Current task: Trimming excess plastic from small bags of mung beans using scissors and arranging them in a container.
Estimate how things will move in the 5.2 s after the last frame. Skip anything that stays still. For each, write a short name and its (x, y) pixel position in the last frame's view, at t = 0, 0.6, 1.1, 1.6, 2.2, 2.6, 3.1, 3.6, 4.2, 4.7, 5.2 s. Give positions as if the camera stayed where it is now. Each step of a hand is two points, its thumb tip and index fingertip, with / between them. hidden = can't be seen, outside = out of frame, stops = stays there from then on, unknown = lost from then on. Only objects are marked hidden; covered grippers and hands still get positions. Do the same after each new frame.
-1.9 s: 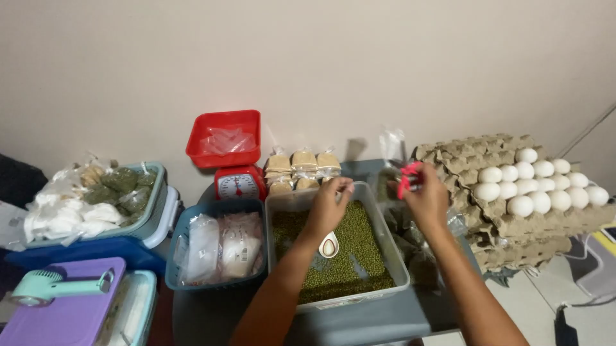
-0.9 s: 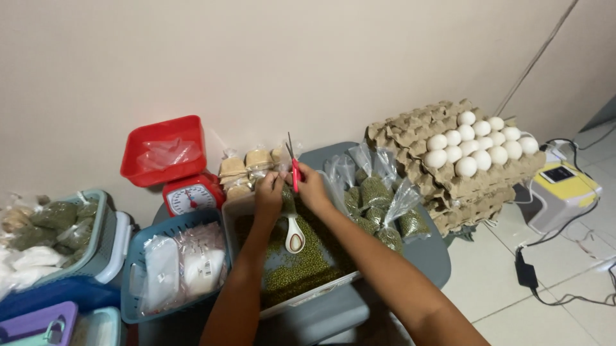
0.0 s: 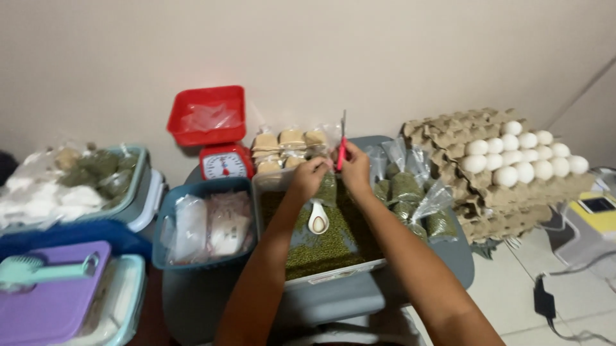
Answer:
red-handled scissors: (342, 147) (366, 138) (361, 135) (362, 156) (361, 161) (361, 161) (362, 162) (364, 162) (362, 163) (368, 158) (331, 158)
small bag of mung beans: (326, 188) (326, 190) (320, 176) (321, 175) (336, 189) (336, 192) (335, 194) (334, 194) (334, 195) (330, 185) (310, 176)
clear plastic offcut: hidden hidden hidden hidden hidden hidden hidden hidden hidden (319, 136) (289, 125)
left hand: (332, 163)/(334, 163) (332, 177)/(338, 179) (316, 159)/(326, 149) (326, 162)/(329, 142) (339, 182)/(344, 151) (338, 186)/(345, 152) (339, 186)/(346, 152) (337, 185)/(346, 152) (337, 188)/(347, 154) (332, 179)/(333, 142) (311, 159)/(302, 118)
right hand: (328, 153)/(334, 147) (344, 139)/(348, 145) (341, 136)/(347, 138) (367, 174)/(377, 167) (364, 178)/(370, 173) (366, 178)/(372, 174) (366, 177)/(373, 172) (371, 175)/(374, 173) (371, 177)/(375, 178) (374, 170)/(379, 167) (314, 182)/(322, 158)

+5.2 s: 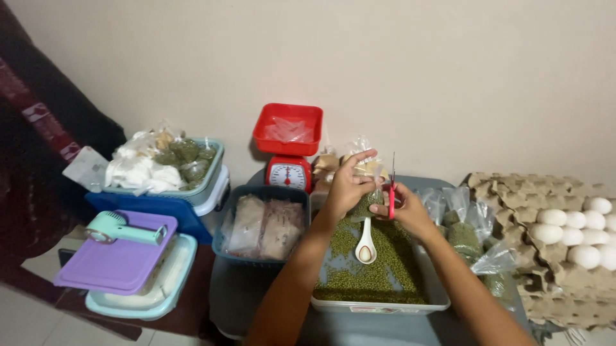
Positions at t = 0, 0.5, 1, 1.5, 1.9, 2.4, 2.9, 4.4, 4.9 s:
red-handled scissors: (392, 190) (380, 196) (386, 196) (387, 196) (389, 197) (376, 206) (375, 207) stops
small bag of mung beans: (369, 203) (363, 205) (367, 204) (365, 202) (339, 183) (188, 112) (180, 141) (185, 152) (189, 150)
clear plastic offcut: (361, 151) (301, 95) (313, 107) hidden hidden hidden hidden hidden hidden
left hand: (375, 186)/(374, 146) (304, 109)/(311, 99) (314, 107)/(317, 103) (375, 223)/(377, 195) (348, 195)/(342, 170) (198, 119)/(186, 98) (187, 145)/(179, 131) (190, 163)/(182, 149) (202, 165)/(186, 148)
right hand: (371, 209)/(382, 188) (363, 213)/(374, 198) (366, 210)/(378, 198) (369, 210)/(380, 198) (371, 209)/(380, 198) (363, 222)/(373, 209) (362, 224)/(365, 207) (360, 228)/(362, 216) (362, 229)/(365, 215)

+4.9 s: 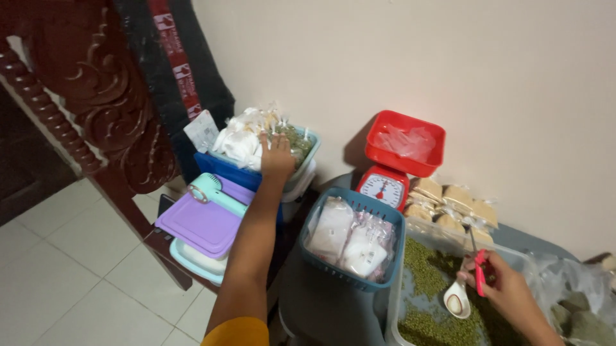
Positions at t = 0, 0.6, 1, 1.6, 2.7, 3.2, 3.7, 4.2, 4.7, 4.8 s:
red-handled scissors: (478, 263) (477, 257) (522, 248) (604, 315) (519, 231) (540, 232) (546, 238) (547, 237) (568, 241) (566, 239)
small bag of mung beans: hidden hidden hidden (573, 314) (487, 240) (482, 264) (490, 272) (490, 271) (490, 275) (492, 277)
left hand: (296, 156)/(286, 136) (392, 137)/(388, 115) (531, 255)/(529, 241) (492, 269)/(505, 262) (499, 218)/(506, 216) (507, 244)/(504, 243) (512, 257)/(510, 262) (503, 253)/(497, 252) (499, 259)/(502, 249) (499, 262)/(511, 258)
right hand: (460, 278)/(465, 264) (467, 270)/(472, 250) (509, 250)/(522, 246) (576, 325)/(604, 328) (491, 235)/(523, 230) (509, 227)/(512, 234) (515, 228)/(524, 236) (509, 229)/(517, 233) (530, 226)/(535, 229) (524, 227)/(534, 226)

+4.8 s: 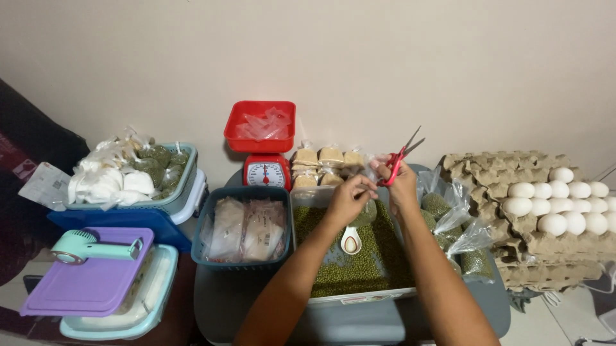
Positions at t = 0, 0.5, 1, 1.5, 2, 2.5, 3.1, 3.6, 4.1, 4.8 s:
red-handled scissors: (399, 159) (415, 159) (408, 156) (407, 191) (395, 189) (395, 188) (396, 189) (398, 191) (385, 188) (372, 190)
small bag of mung beans: (366, 210) (367, 214) (359, 205) (359, 208) (364, 216) (364, 217) (363, 218) (364, 218) (355, 205) (353, 196)
clear plastic offcut: hidden hidden hidden hidden hidden hidden hidden hidden (344, 157) (320, 153)
left hand: (368, 196)/(373, 188) (372, 200)/(380, 188) (360, 185)/(367, 171) (362, 191)/(366, 165) (375, 205)/(379, 177) (376, 207)/(379, 177) (375, 207)/(377, 178) (371, 206)/(373, 175) (361, 188)/(352, 155) (329, 160)/(328, 156)
right hand: (371, 161)/(379, 157) (385, 158)/(393, 153) (386, 155)/(389, 160) (413, 202)/(413, 202) (403, 202)/(402, 199) (401, 203)/(403, 200) (402, 204)/(408, 202) (407, 202)/(408, 201) (361, 206)/(364, 185) (354, 211)/(366, 192)

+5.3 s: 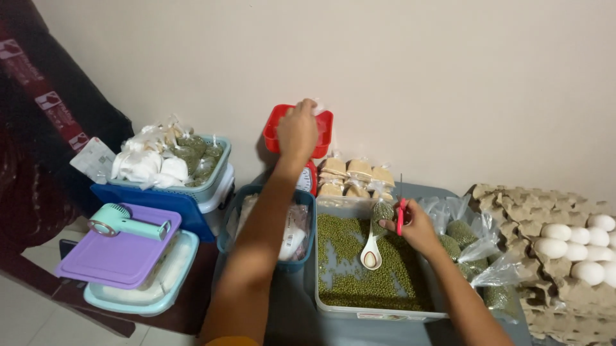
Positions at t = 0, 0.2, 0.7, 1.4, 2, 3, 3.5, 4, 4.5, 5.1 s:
red-handled scissors: (400, 210) (399, 210) (403, 207) (406, 207) (408, 205) (398, 211) (397, 215) (394, 216) (390, 217) (392, 222)
small bag of mung beans: (382, 214) (382, 213) (383, 210) (388, 208) (372, 198) (212, 131) (213, 135) stops
clear plastic offcut: (317, 107) (317, 128) hidden hidden hidden hidden hidden hidden hidden hidden
left hand: (310, 117)/(314, 107) (318, 131)/(312, 131) (338, 129)/(342, 120) (391, 202)/(396, 191) (371, 195)/(380, 183) (204, 120)/(214, 110) (197, 135)/(214, 124) (221, 150)/(220, 131) (222, 149)/(219, 130) (214, 140)/(217, 134)
right hand: (381, 227)/(396, 213) (379, 229)/(395, 213) (383, 224)/(398, 209) (382, 221)/(400, 203) (388, 215)/(397, 203) (383, 224)/(387, 215) (381, 229)/(383, 216) (379, 230)/(381, 218) (378, 231)/(379, 222) (380, 236)/(380, 226)

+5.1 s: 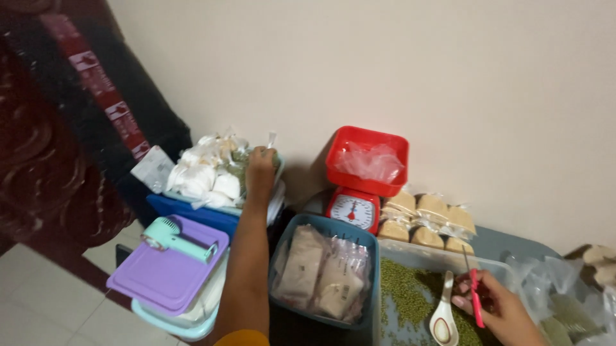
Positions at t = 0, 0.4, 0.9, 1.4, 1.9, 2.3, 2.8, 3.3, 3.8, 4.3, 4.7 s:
red-handled scissors: (474, 286) (476, 284) (471, 289) (468, 283) (454, 295) (440, 283) (440, 281) (462, 276) (552, 271) (536, 270) (519, 278)
small bag of mung beans: hidden hidden hidden hidden hidden (537, 285) (532, 314) (587, 245) (487, 238) (486, 290) (482, 312)
left hand: (270, 158)/(274, 152) (262, 162)/(270, 161) (271, 163)/(276, 155) (277, 129)/(270, 115) (573, 293)/(563, 285) (550, 335)/(547, 335) (543, 302)/(539, 310) (572, 232)/(570, 229) (475, 244)/(457, 231) (498, 270)/(492, 257) (512, 297)/(499, 302)
right hand: (457, 303)/(456, 288) (458, 308)/(461, 287) (454, 307)/(457, 293) (453, 296)/(460, 285) (455, 299)/(463, 290) (450, 306)/(455, 285) (455, 302)/(460, 290) (456, 284)/(459, 269) (524, 267)/(515, 246) (496, 276)/(508, 261) (499, 274)/(509, 267)

